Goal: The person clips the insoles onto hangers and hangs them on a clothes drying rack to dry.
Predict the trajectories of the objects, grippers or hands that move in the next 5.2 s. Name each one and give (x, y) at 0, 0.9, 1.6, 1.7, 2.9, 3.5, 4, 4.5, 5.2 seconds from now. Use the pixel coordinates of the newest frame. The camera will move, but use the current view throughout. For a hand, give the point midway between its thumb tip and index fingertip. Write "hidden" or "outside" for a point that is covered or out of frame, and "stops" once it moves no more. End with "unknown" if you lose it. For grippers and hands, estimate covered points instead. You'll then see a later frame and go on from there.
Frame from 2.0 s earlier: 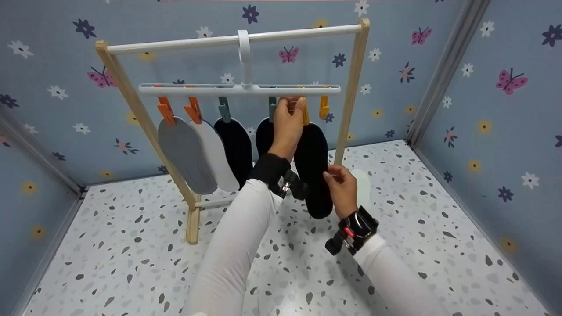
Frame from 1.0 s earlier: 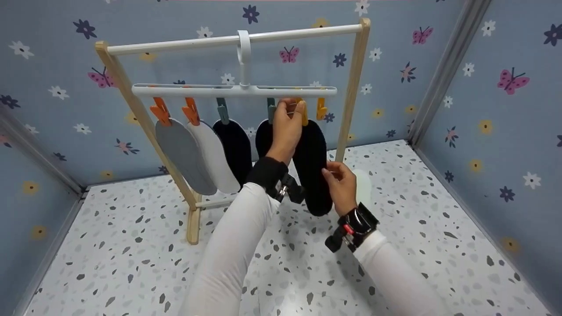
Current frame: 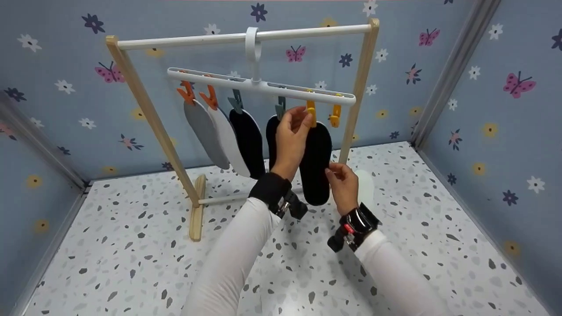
black insole: (316, 163) (307, 148) stops
white insole: (365, 191) (365, 191) (365, 191) (365, 191) (363, 205) (373, 201) (369, 200) (359, 200) (350, 204)
left hand: (302, 107) (288, 134) (284, 144) (284, 146) (291, 148) (317, 132) (330, 113) (329, 107) (331, 92)
right hand: (320, 164) (330, 170) (359, 188) (361, 192) (369, 204) (376, 199) (372, 199) (361, 201) (350, 206)

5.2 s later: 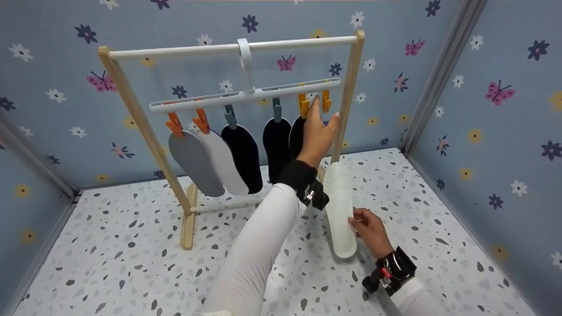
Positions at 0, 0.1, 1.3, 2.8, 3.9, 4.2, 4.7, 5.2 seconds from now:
white insole: (340, 210) (339, 210) (334, 215) (335, 202) (333, 183) stops
right hand: (341, 212) (341, 213) (335, 216) (334, 205) (333, 187) stops

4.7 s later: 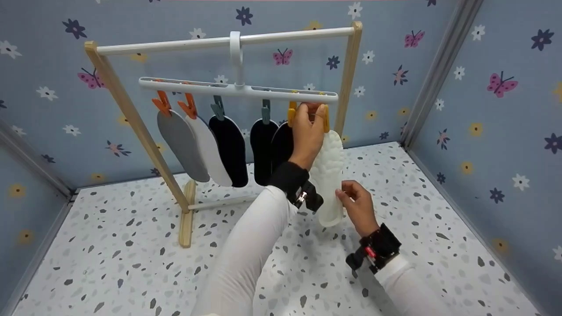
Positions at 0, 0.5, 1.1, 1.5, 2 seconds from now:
white insole: (330, 179) (329, 177) (328, 175) (327, 173) (326, 168)
left hand: (316, 103) (315, 104) (316, 106) (318, 110) (312, 119)
right hand: (329, 183) (329, 182) (327, 179) (325, 175) (325, 171)

